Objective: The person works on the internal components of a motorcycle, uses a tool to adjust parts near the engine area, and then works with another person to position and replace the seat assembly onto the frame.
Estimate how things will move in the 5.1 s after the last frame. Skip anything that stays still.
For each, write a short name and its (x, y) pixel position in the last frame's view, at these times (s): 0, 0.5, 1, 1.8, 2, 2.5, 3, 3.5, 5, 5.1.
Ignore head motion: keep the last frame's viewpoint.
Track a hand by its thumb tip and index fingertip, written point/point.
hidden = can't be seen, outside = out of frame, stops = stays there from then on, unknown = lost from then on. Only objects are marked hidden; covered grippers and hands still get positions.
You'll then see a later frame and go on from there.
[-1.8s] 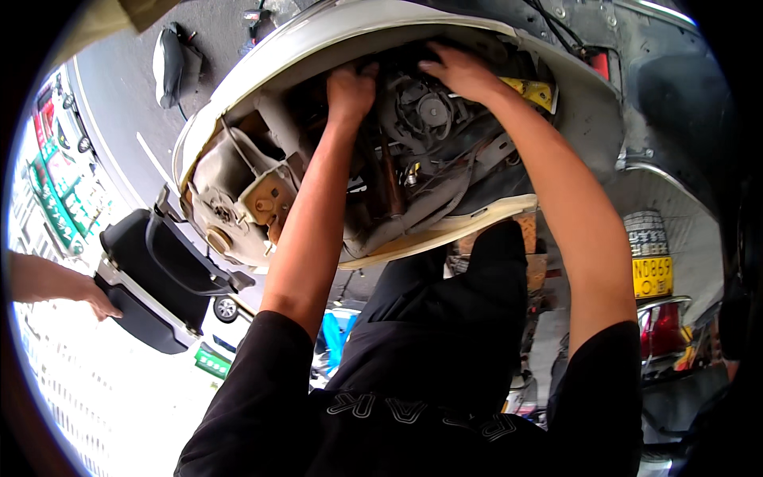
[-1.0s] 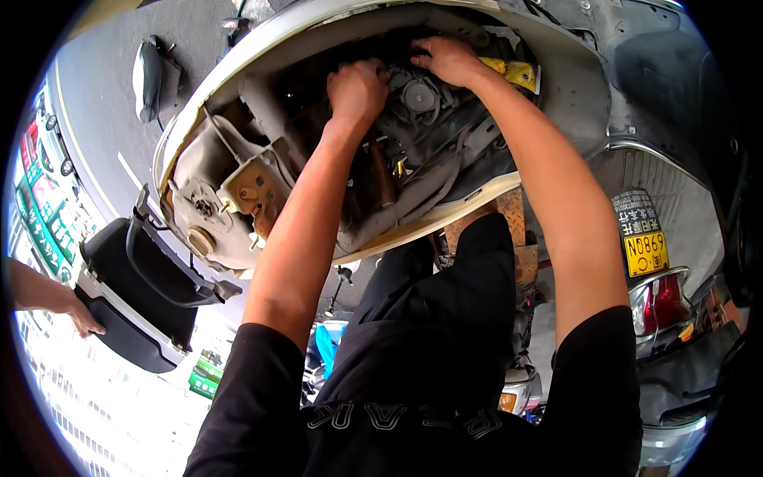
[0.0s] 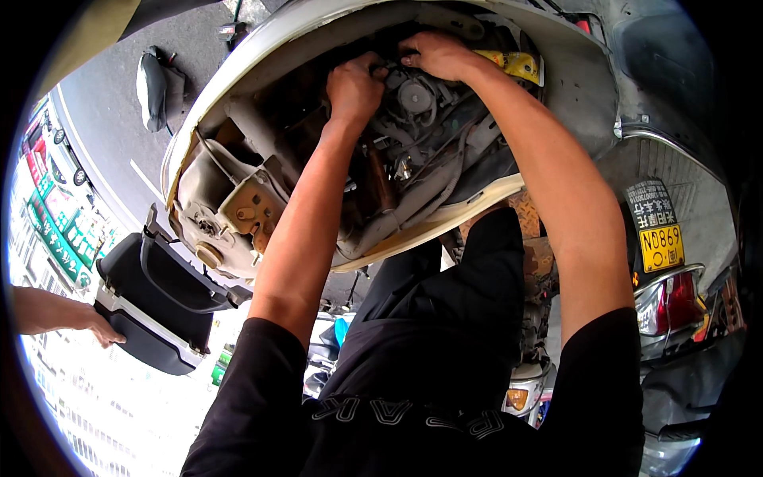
white scooter with top box: (381, 143) (381, 143) (381, 143) (450, 234) (419, 254) (355, 253) (357, 249) (334, 237) (313, 224) (313, 224)
left hand: (384, 69)/(381, 63) (385, 82)/(373, 64) (327, 256)/(319, 230) (310, 264)/(306, 241) (248, 258)/(255, 243) (240, 247)/(249, 236) (237, 244)/(248, 238) (241, 244)/(250, 239) (244, 251)/(253, 243) (244, 251)/(253, 243)
right hand: (403, 61)/(399, 49) (418, 70)/(416, 48) (647, 270)/(670, 243) unknown

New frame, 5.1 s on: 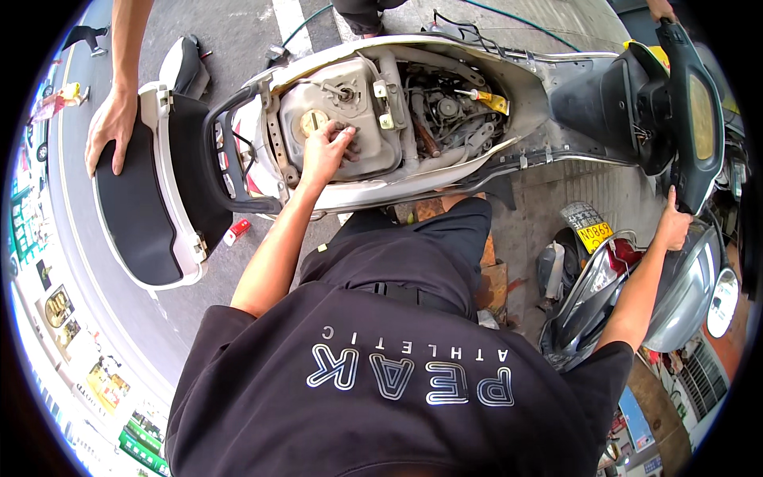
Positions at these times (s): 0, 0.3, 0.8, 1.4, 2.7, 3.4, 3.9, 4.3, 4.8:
white scooter with top box: (423, 119) (426, 117) (422, 113) (430, 114) (444, 123) (409, 117) (380, 110) (332, 112) (332, 112)
left hand: (353, 131)/(353, 135) (352, 131)/(352, 134) (353, 130)/(354, 136) (352, 131)/(353, 135) (349, 133)/(348, 137) (353, 138)/(353, 137) (304, 249)/(309, 229) (193, 277)/(197, 274) (221, 302)/(225, 298)
right hand: (671, 185)/(683, 220) (672, 185)/(682, 219) (671, 186)/(681, 219) (671, 185)/(681, 219) (670, 188)/(681, 223) (669, 190)/(677, 221) (615, 199)/(625, 201) (441, 249)/(457, 247) (367, 249)/(377, 242)

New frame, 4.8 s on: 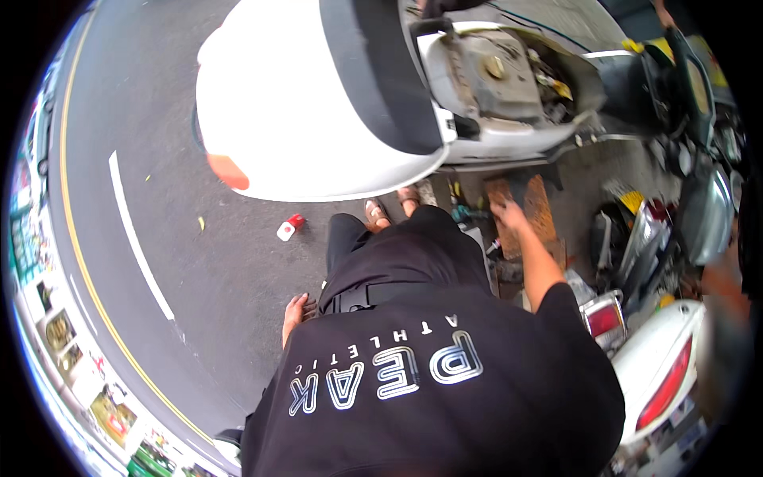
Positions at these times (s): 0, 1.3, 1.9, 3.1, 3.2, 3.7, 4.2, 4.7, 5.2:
left hand: (301, 293)/(301, 290) (198, 247)/(204, 245) (189, 220)/(194, 223) (170, 91)/(176, 100) (176, 61)/(181, 70) outside outside outside unknown
right hand: (492, 207)/(494, 203) (372, 248)/(379, 256) (354, 234)/(353, 245) outside/(294, 6) outside (345, 17)/(343, 28) outside outside outside

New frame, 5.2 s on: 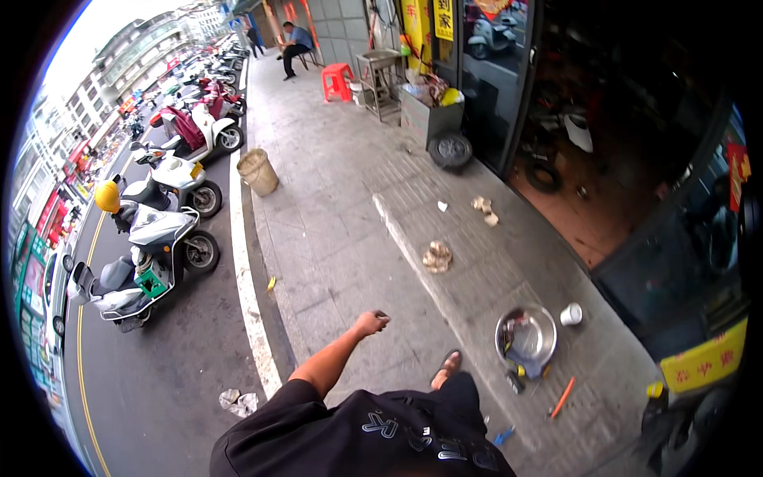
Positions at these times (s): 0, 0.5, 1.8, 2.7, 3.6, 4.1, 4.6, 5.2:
long T-handle socket wrench: hidden hidden (618, 214) (590, 245) (604, 213) (590, 214) (563, 201) (461, 231)
left hand: (388, 319)/(386, 320) (410, 276)/(407, 285) (571, 175)/(566, 175) (574, 246)/(572, 243) (597, 201)/(598, 201) (609, 206)/(613, 211) (589, 225)/(587, 232) (510, 304)/(507, 314)
right hand: (482, 443)/(481, 448) (565, 285)/(562, 289) (609, 253)/(605, 256) (558, 242)/(555, 242) (526, 200)/(520, 199) (555, 211)/(548, 215) (489, 198)/(495, 198) (441, 195)/(448, 197)

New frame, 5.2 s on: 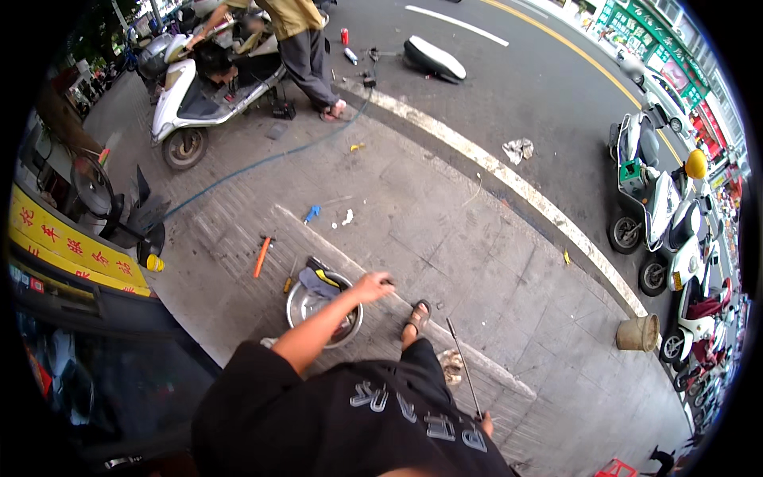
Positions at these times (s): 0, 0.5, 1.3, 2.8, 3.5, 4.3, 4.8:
long T-handle socket wrench: (464, 367) (512, 257) (542, 135) hidden (441, 3) outside outside
left hand: (389, 291)/(385, 284) (331, 272)/(330, 277) (455, 97)/(448, 101) (439, 40)/(440, 44) (406, 3)/(405, 7) (366, 6)/(368, 9) outside
right hand: (490, 410)/(481, 413) (529, 354)/(527, 362) (543, 159)/(542, 170) (509, 49)/(509, 49) (449, 8)/(452, 10) outside outside

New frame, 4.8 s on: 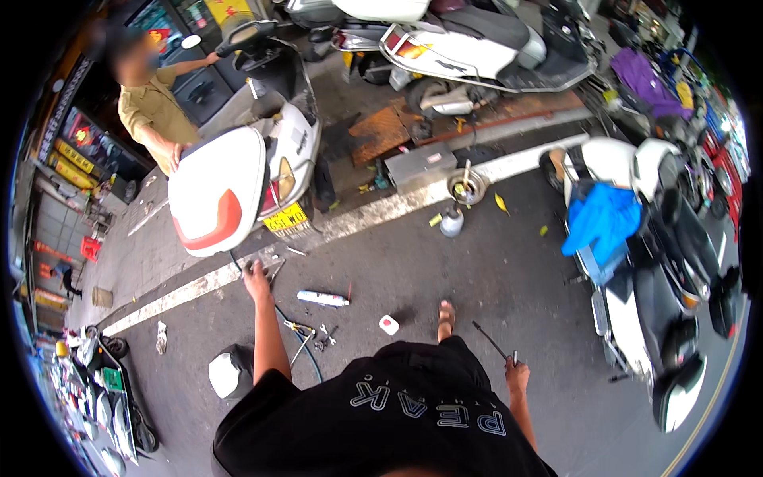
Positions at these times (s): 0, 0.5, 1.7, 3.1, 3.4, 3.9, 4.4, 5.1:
white scooter with top box: (274, 143) (274, 143) (270, 152) (284, 173) (285, 165) (286, 161) (282, 163) (261, 199)
long T-handle socket wrench: (494, 343) (419, 174) hidden (288, 137) (283, 138) (281, 145) (276, 153) (373, 144)
left hand: (257, 261)/(254, 261) (219, 210)/(205, 227) (222, 224)/(218, 247) (292, 189)/(287, 197) (287, 196)/(283, 204) (280, 205)/(277, 212) (271, 213)/(269, 218) (306, 221)/(313, 227)
right hand: (509, 357)/(509, 367) (445, 180)/(453, 194) (287, 158)/(286, 176) (274, 138)/(288, 144) (272, 144)/(285, 147) (268, 150)/(283, 152) (264, 158)/(276, 161) (371, 141)/(376, 145)

